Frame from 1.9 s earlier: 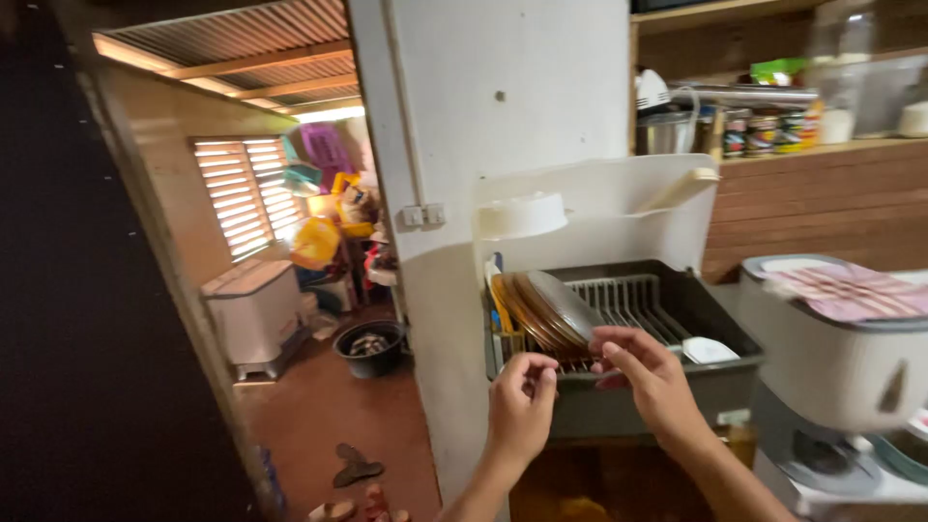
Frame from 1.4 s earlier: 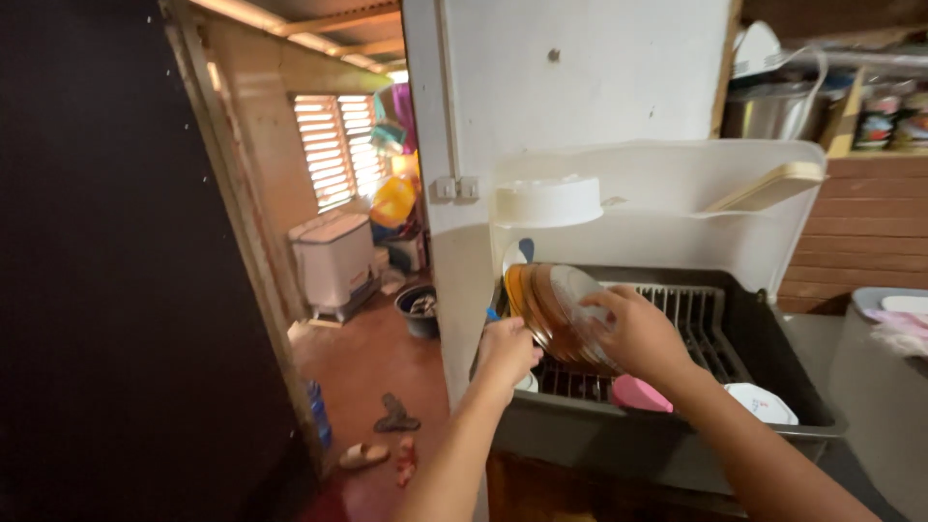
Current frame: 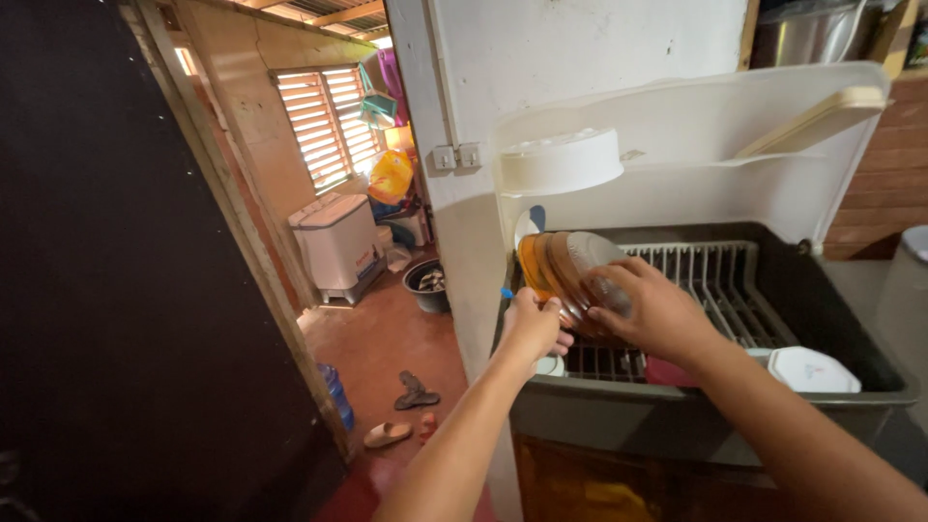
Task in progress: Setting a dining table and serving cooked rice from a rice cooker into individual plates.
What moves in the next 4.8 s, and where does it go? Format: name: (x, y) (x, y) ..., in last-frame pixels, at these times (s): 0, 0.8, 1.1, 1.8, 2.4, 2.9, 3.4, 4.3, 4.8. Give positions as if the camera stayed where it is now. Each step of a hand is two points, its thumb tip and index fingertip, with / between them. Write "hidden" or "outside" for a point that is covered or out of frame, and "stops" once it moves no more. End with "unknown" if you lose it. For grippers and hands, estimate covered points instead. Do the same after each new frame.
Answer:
amber glass plate: (558, 276) (559, 277) (565, 275) (569, 273) (571, 273) (568, 271) (571, 268) (577, 268) (585, 267)
clear textured glass plate: (600, 268) (600, 269) (609, 262) (613, 259) (610, 257) (611, 255) (615, 254) (624, 251) (630, 247)
left hand: (556, 297)/(550, 305) (558, 303)/(555, 309) (558, 307)/(551, 310) (569, 304)/(551, 306) (573, 305)/(559, 308) (573, 303)/(560, 306) (597, 275)/(550, 280) (604, 278)/(556, 294) (598, 270)/(569, 289)
right hand: (593, 315)/(591, 272) (605, 305)/(596, 275) (615, 305)/(598, 272) (598, 310)/(611, 287) (596, 322)/(608, 284) (601, 320)/(612, 283) (598, 319)/(608, 281) (632, 304)/(623, 283) (638, 301)/(626, 280)

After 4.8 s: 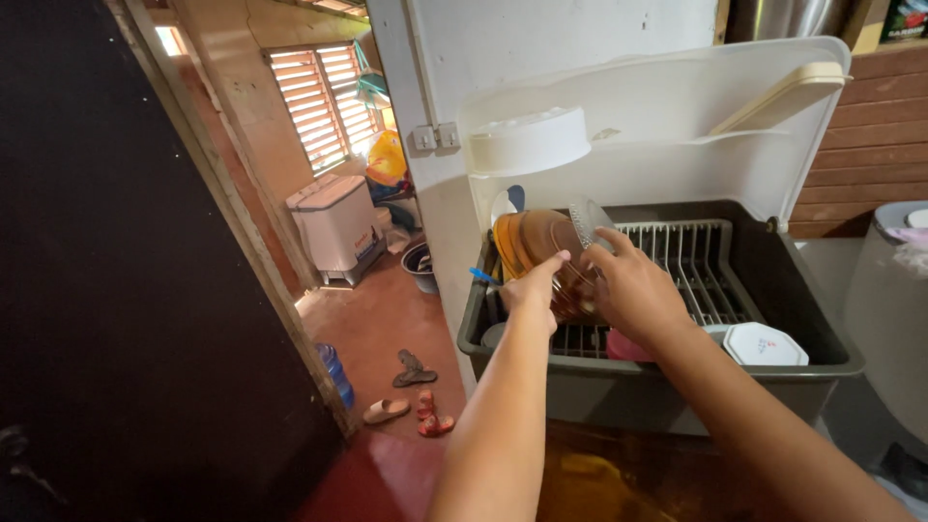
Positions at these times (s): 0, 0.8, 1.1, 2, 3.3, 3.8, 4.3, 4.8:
amber glass plate: (550, 249) (547, 243) (546, 237) (523, 278) (546, 251) (545, 238) (536, 237) (536, 240)
left hand: (565, 252)/(540, 271) (570, 238)/(549, 257) (568, 238)/(545, 254) (508, 254)/(492, 254) (559, 254)/(539, 276) (564, 237)/(542, 261) (553, 229)/(548, 260) (559, 249)/(552, 262)
right hand: (600, 283)/(588, 262) (605, 282)/(593, 251) (602, 270)/(596, 257) (587, 276)/(584, 265) (591, 278)/(587, 262) (576, 279)/(587, 260) stops

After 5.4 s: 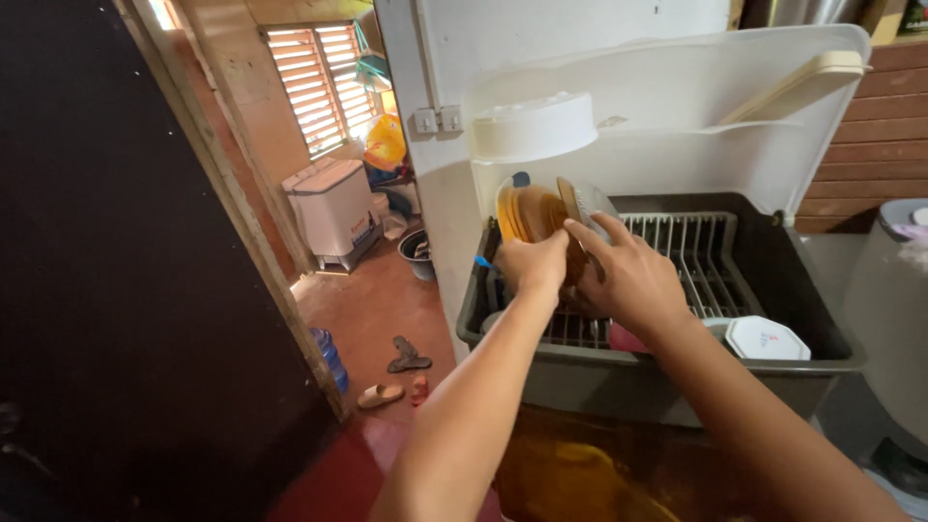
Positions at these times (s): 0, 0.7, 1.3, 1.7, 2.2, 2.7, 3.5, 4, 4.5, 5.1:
amber glass plate: (541, 222) (499, 260) (444, 318) (423, 355) (429, 463) outside outside outside outside outside
clear textured glass plate: (596, 210) (588, 219) (572, 226) (562, 240) (568, 304) hidden hidden hidden hidden hidden
brown glass plate: (571, 207) (559, 216) (547, 219) (545, 236) (540, 294) hidden hidden hidden hidden hidden
left hand: (564, 226)/(544, 242) (488, 246)/(479, 263) (410, 312)/(405, 298) (384, 348)/(387, 330) (376, 487)/(376, 454) outside outside outside outside outside
right hand: (586, 272)/(571, 221) (579, 275)/(572, 231) (577, 288)/(563, 223) (557, 287)/(579, 219) (572, 447)/(565, 415) outside outside outside outside outside

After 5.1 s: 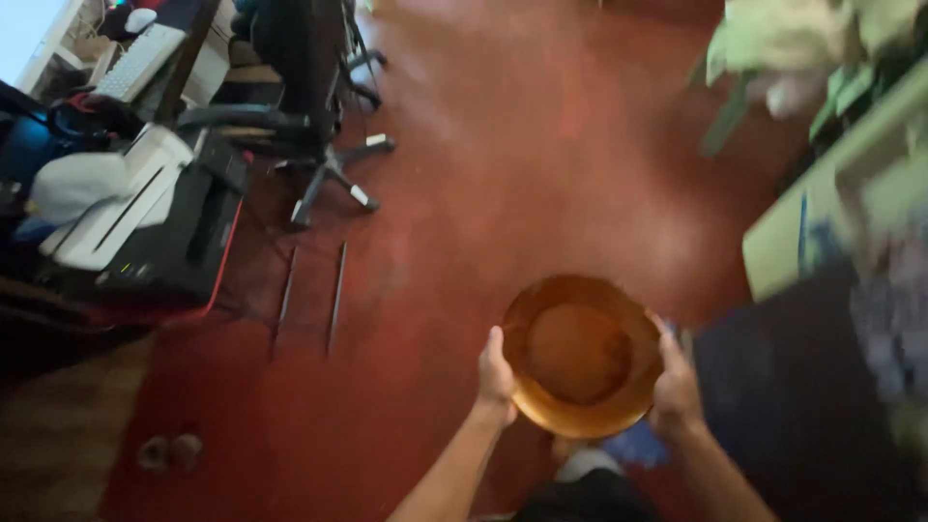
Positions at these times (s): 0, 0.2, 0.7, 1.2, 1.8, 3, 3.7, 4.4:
amber glass plate: (581, 355) (581, 247) (555, 65) outside outside outside outside outside
left hand: (494, 328)/(527, 322) (501, 236)/(530, 234) (496, 47)/(515, 55) outside outside outside outside outside
right hand: (669, 334)/(642, 311) (659, 212)/(632, 201) (614, 36)/(606, 39) outside outside outside outside outside

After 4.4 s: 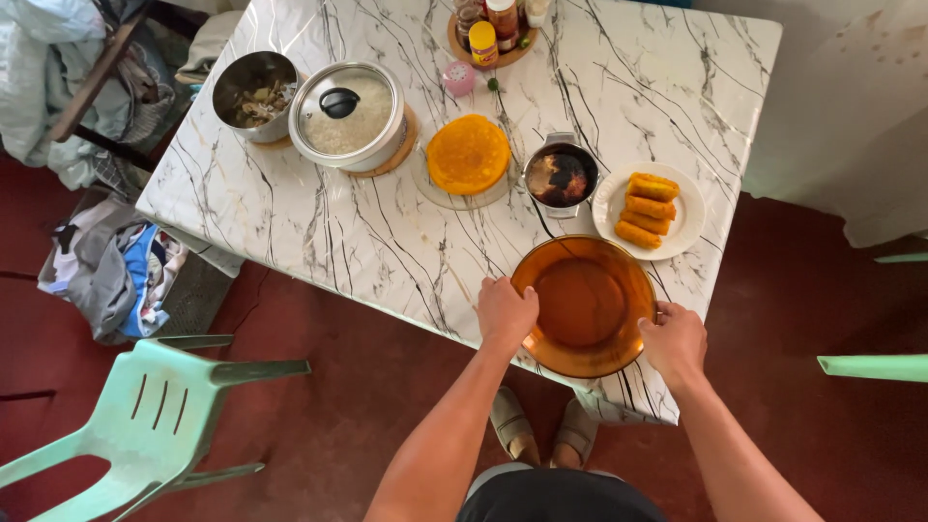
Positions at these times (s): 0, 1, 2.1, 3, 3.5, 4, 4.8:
amber glass plate: (581, 304) (577, 305) (420, 279) (416, 259) (419, 254) (418, 254) (308, 229)
left hand: (530, 289)/(507, 283) (518, 290)/(499, 280) (359, 265)/(359, 264) (359, 245)/(358, 237) (363, 243)/(361, 232) (364, 240)/(358, 233) (246, 221)/(248, 217)
right hand: (643, 319)/(658, 306) (635, 322)/(648, 306) (473, 290)/(490, 276) (466, 276)/(482, 263) (469, 269)/(484, 259) (470, 268)/(482, 260) (366, 235)/(376, 226)

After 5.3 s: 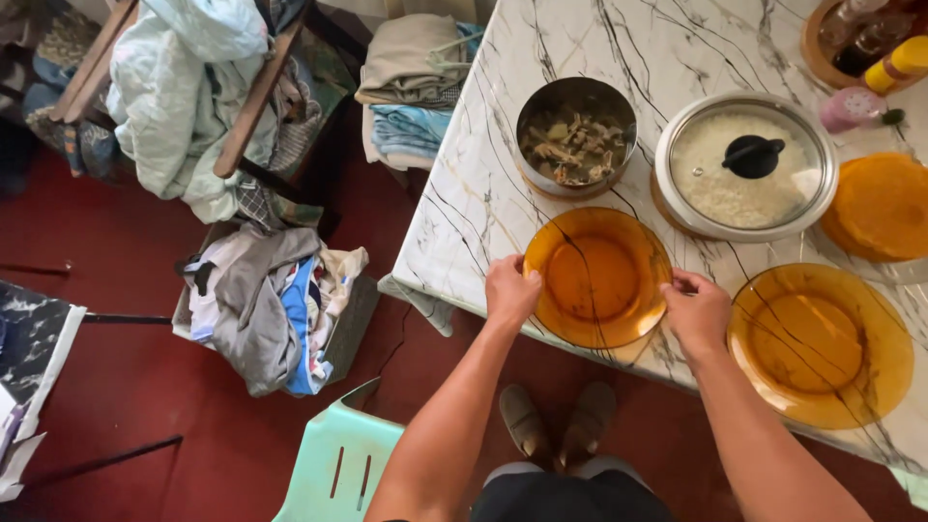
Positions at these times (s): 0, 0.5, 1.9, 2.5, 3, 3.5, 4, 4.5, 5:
amber glass plate: (597, 277) (596, 280) (458, 242) (463, 248) (472, 249) (477, 248) (470, 245) (460, 245) (460, 245)
left hand: (535, 270)/(526, 261) (535, 273)/(520, 263) (387, 231)/(388, 224) (397, 236)/(390, 225) (406, 237)/(400, 225) (409, 231)/(405, 222) (400, 225)/(393, 216) (531, 320)/(518, 333) outside
right hand: (663, 285)/(670, 274) (664, 286)/(674, 275) (521, 264)/(525, 254) (525, 307)/(536, 292) (528, 310)/(540, 297) (531, 312)/(542, 301) (527, 312)/(542, 300) (666, 380)/(650, 360) outside

